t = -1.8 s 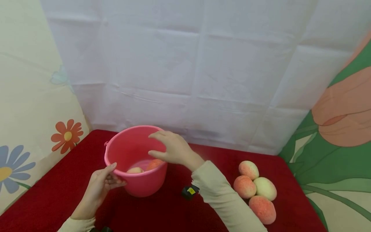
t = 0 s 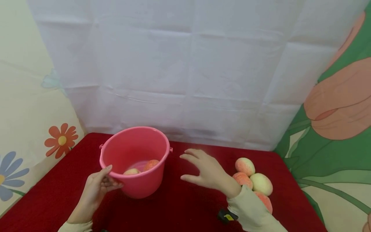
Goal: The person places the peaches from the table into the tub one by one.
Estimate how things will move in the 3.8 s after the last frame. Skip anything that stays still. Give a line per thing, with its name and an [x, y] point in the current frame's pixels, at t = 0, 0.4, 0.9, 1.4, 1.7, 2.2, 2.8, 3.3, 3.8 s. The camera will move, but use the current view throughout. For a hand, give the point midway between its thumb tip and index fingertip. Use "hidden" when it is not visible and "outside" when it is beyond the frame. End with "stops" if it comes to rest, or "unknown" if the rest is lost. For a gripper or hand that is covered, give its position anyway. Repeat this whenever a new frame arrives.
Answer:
right hand: [183, 169] [190, 174] [200, 182] [211, 190] [218, 193] [230, 201] [243, 202] [249, 206] [250, 207]

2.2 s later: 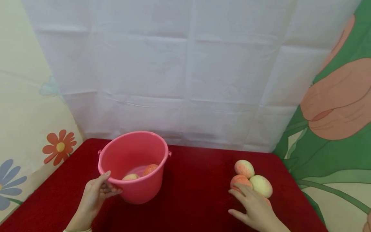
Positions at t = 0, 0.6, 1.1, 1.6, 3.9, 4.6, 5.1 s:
large red-orange peach: [260, 206] [260, 206] [260, 206] [256, 208] [254, 208] [253, 199] [249, 192]
right hand: [230, 204] [243, 205] [250, 209] [250, 210] [253, 212] [253, 202] [252, 196]

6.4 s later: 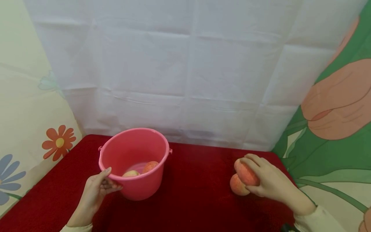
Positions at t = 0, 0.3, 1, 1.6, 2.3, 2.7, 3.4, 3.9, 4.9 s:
large red-orange peach: [248, 173] [246, 170] [241, 160] [234, 155] [221, 151] [214, 147] [201, 143] [193, 142] [171, 137]
right hand: [246, 175] [245, 171] [240, 162] [231, 157] [219, 153] [211, 150] [198, 144] [190, 143] [167, 138]

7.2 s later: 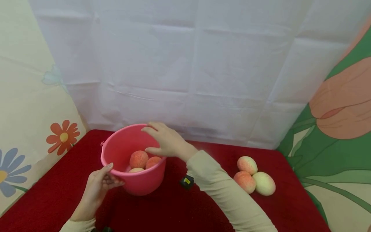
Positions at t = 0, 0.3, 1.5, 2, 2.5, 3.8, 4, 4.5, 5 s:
right hand: [144, 140] [150, 141] [175, 156] [186, 161] [196, 165] [232, 183] [236, 187] [239, 192] [240, 189]

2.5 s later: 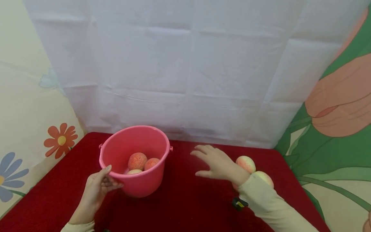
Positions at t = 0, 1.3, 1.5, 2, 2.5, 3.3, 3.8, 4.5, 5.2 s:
round red-orange peach: [237, 185] [237, 185] [237, 185] [241, 185] [240, 183] [239, 182] [238, 181] [237, 176] [242, 165]
right hand: [195, 165] [230, 183] [235, 187] [238, 191] [239, 188] [237, 186] [236, 184] [235, 180] [239, 168]

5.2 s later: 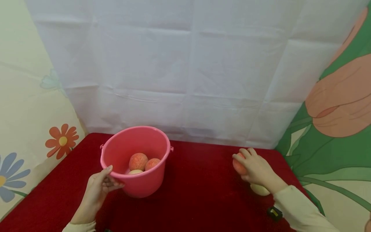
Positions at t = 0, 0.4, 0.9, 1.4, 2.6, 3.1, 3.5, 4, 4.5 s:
round red-orange peach: [242, 164] [243, 163] [242, 158] [241, 154] [239, 146] [239, 143] [237, 143] [230, 143] [224, 140]
right hand: [240, 168] [241, 166] [238, 161] [239, 156] [236, 148] [236, 145] [233, 145] [227, 144] [221, 142]

